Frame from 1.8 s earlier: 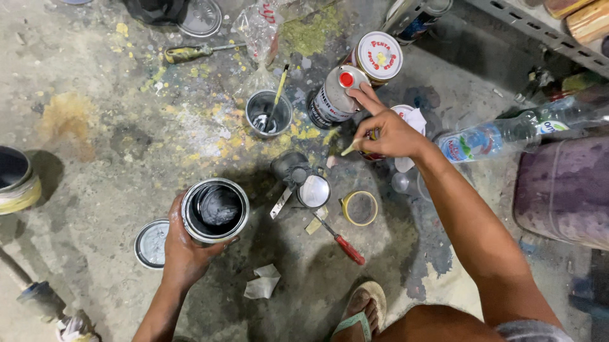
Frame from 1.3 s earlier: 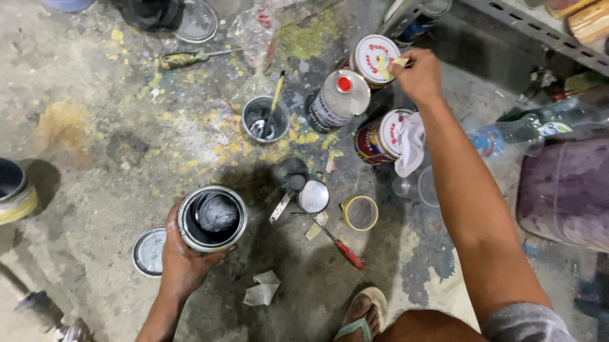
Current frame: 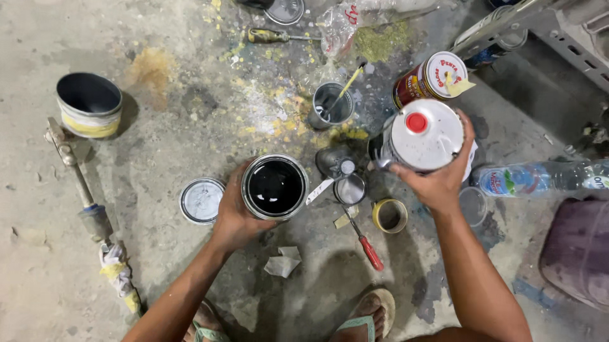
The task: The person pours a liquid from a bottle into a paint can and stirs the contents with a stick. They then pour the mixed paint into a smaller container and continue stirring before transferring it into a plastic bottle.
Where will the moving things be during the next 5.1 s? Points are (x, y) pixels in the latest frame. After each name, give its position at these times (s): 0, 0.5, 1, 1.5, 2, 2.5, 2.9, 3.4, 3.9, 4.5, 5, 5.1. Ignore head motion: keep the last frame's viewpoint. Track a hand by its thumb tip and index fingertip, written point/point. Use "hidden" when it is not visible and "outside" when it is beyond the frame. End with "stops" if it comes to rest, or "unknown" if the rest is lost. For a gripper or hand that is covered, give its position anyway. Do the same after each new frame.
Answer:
open blue-labelled paint can: (274, 188) (282, 195) (282, 200) (277, 202) (282, 201) (285, 195) (275, 196) (247, 191) (224, 193) (232, 195) (241, 195) (239, 195)
thinner can with red cap: (419, 138) (377, 182) (351, 197) (352, 197) (351, 197) (420, 135) (392, 113) stops
paint-stained plastic cup: (331, 105) (331, 105) (331, 105) (331, 105) (331, 105) (331, 105) (331, 105) (328, 103) (288, 154) (293, 167) stops
yellow stirring stick: (346, 87) (346, 87) (346, 87) (346, 87) (346, 87) (346, 87) (346, 87) (341, 84) (289, 134) (283, 145) (282, 139) (295, 141)
left hand: (284, 224)/(259, 163) (285, 237)/(256, 168) (289, 231)/(269, 170) (287, 232)/(269, 175) (290, 232)/(267, 175) (295, 235)/(258, 167) (287, 230)/(250, 167) (260, 227)/(217, 164) (239, 231)/(196, 168) (254, 234)/(196, 168) (255, 239)/(210, 169) (247, 243)/(206, 170)
right hand: (391, 167)/(462, 111) (366, 226)/(406, 137) (350, 247)/(328, 159) (343, 243)/(319, 164) (343, 243)/(334, 157) (392, 153)/(463, 108) (375, 121)/(422, 106) (311, 111)/(353, 76) (274, 176)/(297, 118) (278, 151)/(284, 140) (270, 142)/(277, 144) (286, 141)/(296, 146)

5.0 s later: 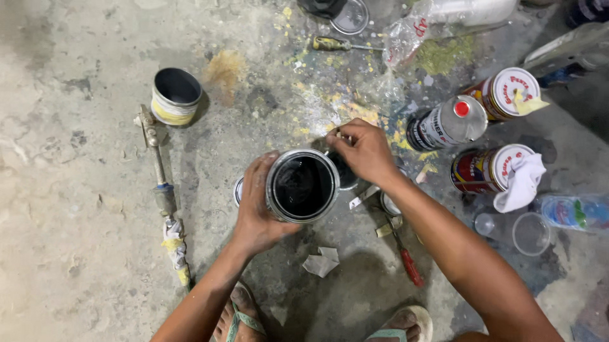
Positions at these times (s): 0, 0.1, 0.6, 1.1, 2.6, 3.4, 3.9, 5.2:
open blue-labelled paint can: (301, 185) (299, 185) (319, 193) (308, 183) (288, 168) (294, 172) (311, 182) (338, 198)
thinner can with red cap: (447, 124) (447, 124) (447, 124) (447, 124) (447, 124) (448, 124) (450, 123) (435, 117)
yellow stirring stick: (339, 139) (352, 141) (329, 199) (334, 192) (321, 176) (324, 177) (347, 190) (374, 206)
left hand: (308, 229)/(275, 158) (302, 231)/(271, 159) (318, 233)/(303, 163) (312, 218)/(283, 155) (297, 209)/(260, 135) (302, 213)/(269, 142) (322, 220)/(301, 151) (344, 246)/(320, 158)
right hand: (328, 140)/(334, 143) (345, 141)/(353, 146) (341, 218)/(328, 211) (347, 203)/(333, 205) (477, 135)/(538, 107) (430, 132)/(489, 100) (432, 139)/(484, 102) (423, 141)/(400, 134)

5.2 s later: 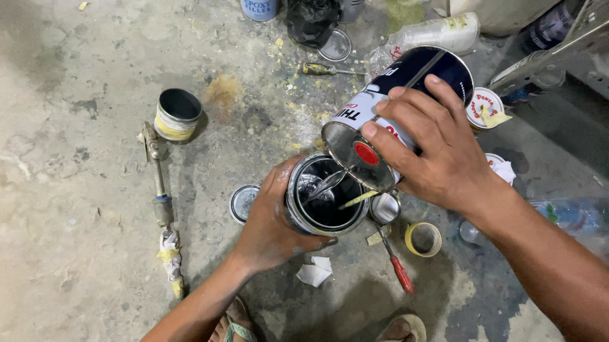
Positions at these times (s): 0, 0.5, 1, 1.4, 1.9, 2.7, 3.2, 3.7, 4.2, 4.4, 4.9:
open blue-labelled paint can: (324, 194) (326, 190) (332, 167) (321, 172) (327, 183) (318, 192) (318, 187) (316, 187) stops
thinner can with red cap: (398, 116) (399, 116) (429, 95) (423, 131) stops
yellow stirring stick: (357, 199) (357, 195) (372, 171) (361, 176) (353, 199) (348, 190) (342, 192) (340, 204) (347, 201) (345, 205) (353, 194)
left hand: (332, 238)/(307, 159) (328, 237)/(307, 156) (336, 213)/(304, 135) (322, 215)/(291, 141) (327, 223)/(302, 152) (316, 231)/(295, 161) (310, 230)/(297, 160) (318, 224)/(294, 159) (323, 222)/(295, 162) (317, 222)/(295, 160) (318, 222)/(297, 159)
right hand: (391, 137)/(371, 129) (376, 147)/(379, 119) (404, 116)/(470, 72) (407, 140)/(461, 127) (346, 208)/(341, 195) (336, 185)/(327, 176) (328, 191)/(320, 179) (323, 204)/(314, 193) (331, 196)/(323, 186) (333, 202)/(321, 200) (343, 189)/(334, 188)

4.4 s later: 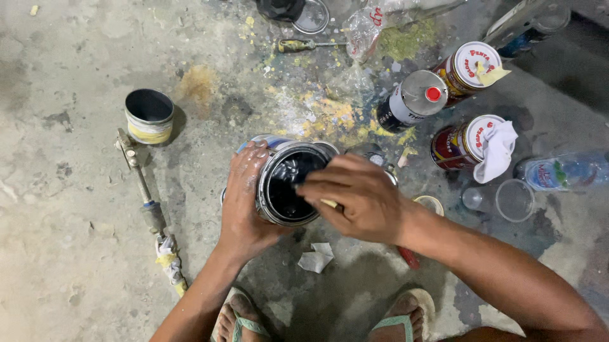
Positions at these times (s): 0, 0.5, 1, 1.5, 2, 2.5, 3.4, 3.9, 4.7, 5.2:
open blue-labelled paint can: (294, 181) (291, 181) (294, 179) (294, 179) (294, 180) (296, 185) (291, 184) (286, 184) (283, 169) (285, 162)
yellow stirring stick: (324, 199) (332, 185) (329, 196) (329, 193) (329, 187) (319, 189) (313, 193) (309, 186) stops
left hand: (303, 215)/(267, 155) (304, 215)/(268, 155) (308, 212)/(271, 154) (306, 214)/(271, 151) (301, 218)/(268, 152) (301, 230)/(273, 153) (302, 224)/(265, 149) (295, 226)/(256, 152) (303, 203)/(255, 142) (299, 200)/(256, 136)
right hand: (310, 197)/(296, 197) (320, 181)/(310, 181) (315, 193)/(305, 195) (316, 187)/(301, 187) (317, 182)/(311, 187) (309, 185)/(295, 187) (308, 190)/(305, 197) (300, 181)/(299, 180) (296, 192)/(286, 185) (293, 183)/(285, 176)

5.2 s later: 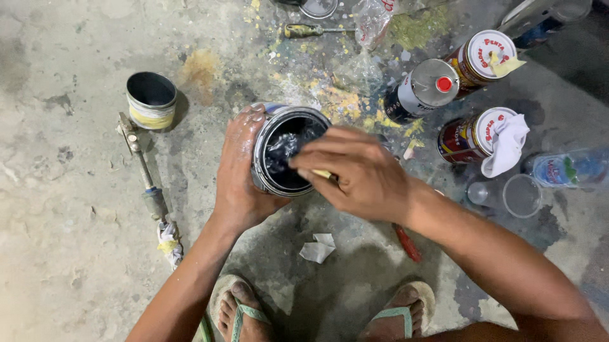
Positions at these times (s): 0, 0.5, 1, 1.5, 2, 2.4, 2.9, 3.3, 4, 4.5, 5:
open blue-labelled paint can: (290, 150) (278, 143) (246, 128) (260, 123) (278, 119) (290, 124) (305, 137) (309, 136) (324, 140) (327, 125) (331, 121)
yellow stirring stick: (317, 171) (324, 172) (370, 145) (354, 155) (327, 140) stops
left hand: (303, 190)/(261, 122) (299, 176)/(259, 118) (273, 160)/(241, 107) (270, 163)/(282, 102) (277, 165)/(319, 110) (286, 164)/(337, 120) (299, 179)/(336, 118) (330, 164)/(324, 110) (382, 157)/(335, 124) (388, 120)/(333, 125) (391, 114)/(337, 125)
right hand: (298, 172)/(290, 165) (323, 178)/(305, 171) (375, 147)/(372, 148) (362, 163)/(365, 157) (345, 167)/(353, 142) (352, 167)/(355, 144) (355, 169)/(361, 146) (356, 166)/(363, 146) (360, 168)/(366, 144) stops

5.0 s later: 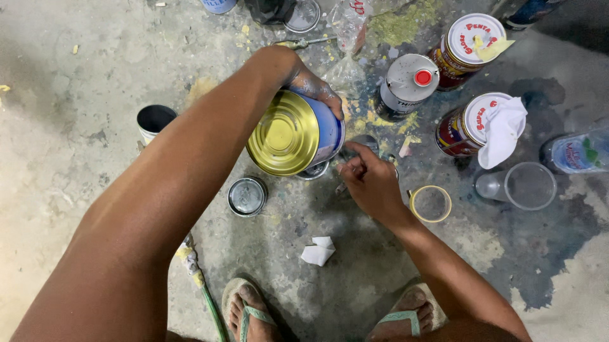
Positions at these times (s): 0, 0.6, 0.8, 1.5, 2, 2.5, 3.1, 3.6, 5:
open blue-labelled paint can: (294, 130) (293, 130) (289, 134) (249, 150) (280, 90) (297, 90) (299, 84) (293, 82) (283, 95)
thinner can with red cap: (407, 86) (407, 86) (407, 86) (407, 86) (409, 87) (413, 90) (377, 61) (349, 35) (396, 84)
left hand: (347, 117)/(305, 133) (348, 114)/(300, 131) (346, 113)/(308, 125) (254, 178)/(224, 107) (290, 119)/(260, 74) (305, 115)/(278, 75) (308, 118)/(284, 60) (311, 112)/(285, 50) (297, 126)/(263, 77)
right hand: (343, 168)/(346, 147) (343, 168)/(345, 147) (344, 168)/(347, 146) (421, 116)/(461, 89) (388, 117)/(450, 66) (390, 115)/(440, 71) (372, 93)/(398, 22) (341, 75)/(302, 28) (370, 102)/(424, 59)

